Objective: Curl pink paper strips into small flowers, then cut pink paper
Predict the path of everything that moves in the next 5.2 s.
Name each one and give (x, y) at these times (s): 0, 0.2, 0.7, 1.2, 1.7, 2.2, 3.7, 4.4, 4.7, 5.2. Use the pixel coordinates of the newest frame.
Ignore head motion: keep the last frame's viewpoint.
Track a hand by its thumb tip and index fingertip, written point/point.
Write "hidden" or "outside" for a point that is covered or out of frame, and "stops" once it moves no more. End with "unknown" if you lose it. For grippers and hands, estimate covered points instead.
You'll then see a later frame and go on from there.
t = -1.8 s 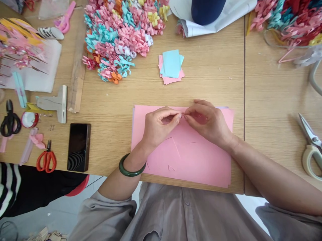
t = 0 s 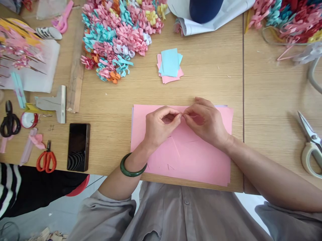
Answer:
left hand: (181, 116)/(182, 117) (179, 114)/(180, 117) (181, 114)/(181, 116) (184, 114)/(186, 112) (183, 115)/(185, 114) (182, 114)/(185, 114) (182, 114)/(185, 114) (180, 115)/(185, 114) (180, 114)/(183, 115) (181, 111)/(187, 110)

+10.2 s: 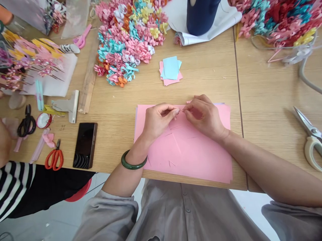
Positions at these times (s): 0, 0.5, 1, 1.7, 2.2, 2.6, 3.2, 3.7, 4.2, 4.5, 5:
small pink paper piece with curled strips: (181, 112) (181, 114) (181, 118) (180, 119) (179, 117) stops
left hand: (179, 110)/(179, 113) (182, 112)/(178, 113) (182, 116)/(183, 110) (181, 114)/(178, 116) stops
right hand: (186, 110)/(185, 114) (183, 112)/(181, 114) (184, 116)/(179, 116) (184, 113)/(177, 99) (184, 111)/(186, 115) (184, 111)/(185, 114) stops

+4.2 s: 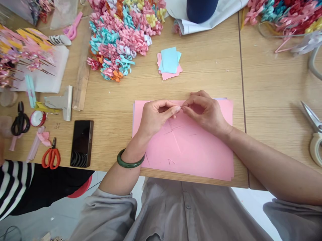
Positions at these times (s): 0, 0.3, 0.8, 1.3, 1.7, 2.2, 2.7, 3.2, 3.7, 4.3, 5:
left hand: (181, 107)/(179, 109) (181, 107)/(180, 109) (181, 108)/(179, 110) (181, 106)/(179, 109) (177, 99)/(179, 104) (181, 107)/(181, 109) (182, 109)/(179, 109) (182, 107)/(175, 110) (182, 106)/(181, 106) (178, 105)/(181, 107) (182, 108)/(177, 110)

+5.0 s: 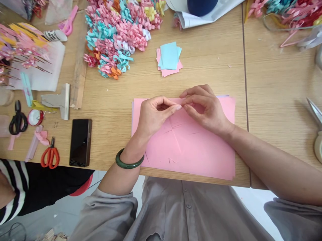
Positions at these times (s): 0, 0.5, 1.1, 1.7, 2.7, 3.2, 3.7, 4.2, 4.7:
left hand: (182, 106)/(177, 108) (184, 108)/(174, 110) (182, 101)/(177, 108) (181, 105)/(181, 108) (178, 97)/(178, 105) (182, 107)/(180, 106) (182, 107)/(176, 107) (186, 108)/(178, 109) (185, 110)/(185, 108)

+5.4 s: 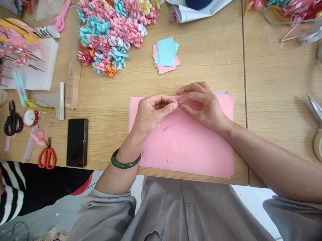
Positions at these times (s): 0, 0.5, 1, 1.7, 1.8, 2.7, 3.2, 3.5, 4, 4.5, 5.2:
left hand: (177, 105)/(176, 103) (178, 106)/(179, 102) (176, 105)/(179, 105) (181, 111)/(173, 112) (182, 110)/(174, 112) (179, 107)/(180, 107) (179, 102)/(178, 103) (178, 103)/(181, 102) (177, 102)/(180, 102) (177, 103)/(179, 104) (179, 102)/(177, 101)
right hand: (177, 106)/(177, 106) (180, 105)/(176, 108) (179, 106)/(178, 108) (174, 114)/(177, 112) (174, 113)/(178, 111) (178, 105)/(182, 107) (177, 106)/(179, 106) (178, 105)/(178, 105) (179, 104)/(177, 105) (183, 97)/(181, 92) (195, 78)/(194, 86)

